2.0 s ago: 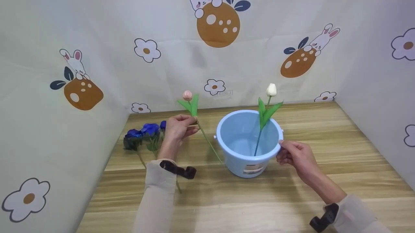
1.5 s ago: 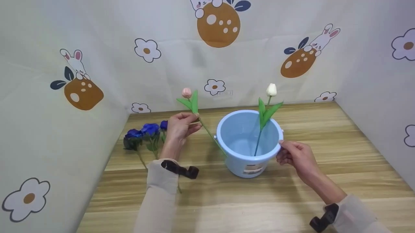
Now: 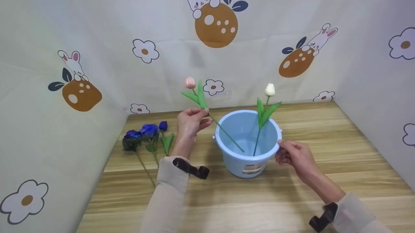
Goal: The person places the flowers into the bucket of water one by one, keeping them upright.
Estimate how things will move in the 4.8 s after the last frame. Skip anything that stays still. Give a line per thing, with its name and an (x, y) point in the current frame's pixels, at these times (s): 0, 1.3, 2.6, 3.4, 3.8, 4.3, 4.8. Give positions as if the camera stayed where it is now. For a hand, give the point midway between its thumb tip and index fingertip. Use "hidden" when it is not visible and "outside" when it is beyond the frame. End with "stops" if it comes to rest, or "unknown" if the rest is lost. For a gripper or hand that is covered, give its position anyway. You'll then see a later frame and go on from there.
pink tulip: (204, 108) (221, 109) (236, 113) (244, 113) (246, 114) (250, 116) (251, 117)
left hand: (204, 112) (221, 114) (234, 119) (241, 121) (244, 121) (246, 122) (247, 125)

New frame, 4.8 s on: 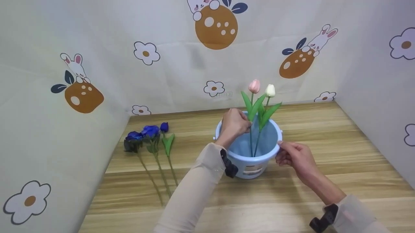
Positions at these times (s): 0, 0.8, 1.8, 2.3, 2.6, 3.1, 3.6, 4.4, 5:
left hand: (247, 126) (246, 131) (243, 132) (242, 132) (244, 132) (248, 130) (244, 127) (232, 121) (221, 120)

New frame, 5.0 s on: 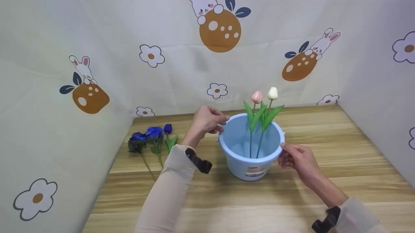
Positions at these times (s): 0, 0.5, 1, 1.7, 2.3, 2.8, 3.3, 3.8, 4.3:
left hand: (224, 121) (214, 124) (201, 129) (184, 136) (171, 148) (164, 154) (164, 157) (166, 157) (167, 156)

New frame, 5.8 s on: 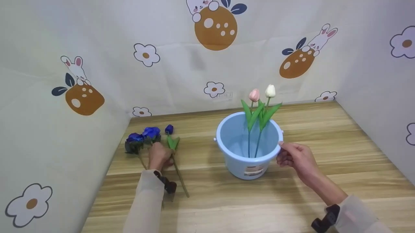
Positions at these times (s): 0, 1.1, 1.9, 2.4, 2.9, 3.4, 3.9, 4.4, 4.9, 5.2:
blue tulip: (173, 151) (182, 140) (184, 137) (185, 135) (188, 131) (187, 127) (187, 126) (186, 124) stops
left hand: (169, 155) (177, 142) (180, 138) (182, 135) (184, 132) (184, 129) (184, 128) (183, 126) stops

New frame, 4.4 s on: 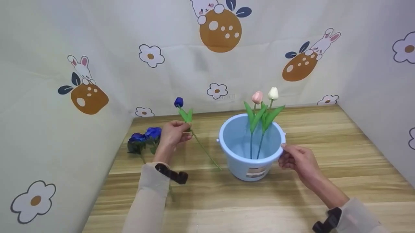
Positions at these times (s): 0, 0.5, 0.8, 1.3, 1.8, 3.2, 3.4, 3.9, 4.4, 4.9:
blue tulip: (189, 124) (189, 122) (190, 121) (191, 120) (190, 118) (192, 114) (193, 114) (196, 113) (201, 112) (205, 113)
left hand: (186, 126) (187, 125) (187, 123) (188, 121) (188, 119) (189, 115) (190, 114) (194, 114) (198, 115) (203, 116)

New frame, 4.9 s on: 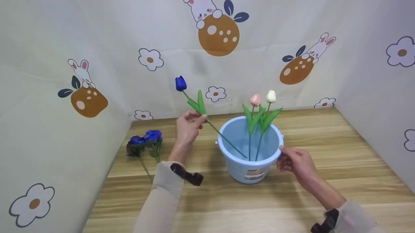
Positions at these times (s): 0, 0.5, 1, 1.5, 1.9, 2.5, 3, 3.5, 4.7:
blue tulip: (204, 115) (207, 116) (213, 116) (216, 116) (220, 117) (225, 119) (229, 120) (232, 121) (237, 123)
left hand: (202, 118) (206, 119) (211, 120) (215, 119) (217, 120) (222, 122) (226, 123) (229, 124) (234, 126)

